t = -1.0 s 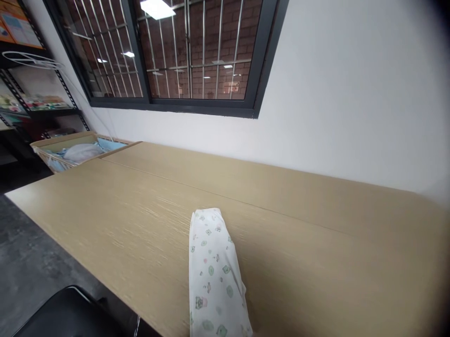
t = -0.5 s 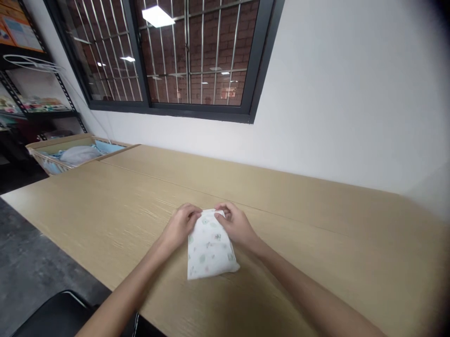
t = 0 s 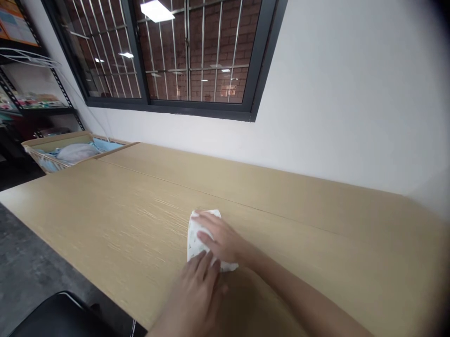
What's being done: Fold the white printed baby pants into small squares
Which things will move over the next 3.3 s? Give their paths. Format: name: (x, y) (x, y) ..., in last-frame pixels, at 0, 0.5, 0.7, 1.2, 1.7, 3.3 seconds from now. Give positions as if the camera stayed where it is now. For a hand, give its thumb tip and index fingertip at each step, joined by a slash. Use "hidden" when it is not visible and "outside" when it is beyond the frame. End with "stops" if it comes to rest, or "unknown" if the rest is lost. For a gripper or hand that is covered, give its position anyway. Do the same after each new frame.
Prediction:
white printed baby pants: (205, 242) (205, 241) (207, 246) (205, 247) (201, 250) (198, 229)
left hand: (218, 281)/(222, 262) (220, 302)/(219, 273) (218, 303)/(221, 272) (217, 302)/(220, 272) (213, 298)/(215, 272) (197, 253)/(195, 244)
right hand: (201, 233)/(193, 219) (197, 255)/(186, 236) (202, 239)/(192, 220) (205, 232)/(197, 213) (205, 232)/(198, 213) (226, 232)/(221, 236)

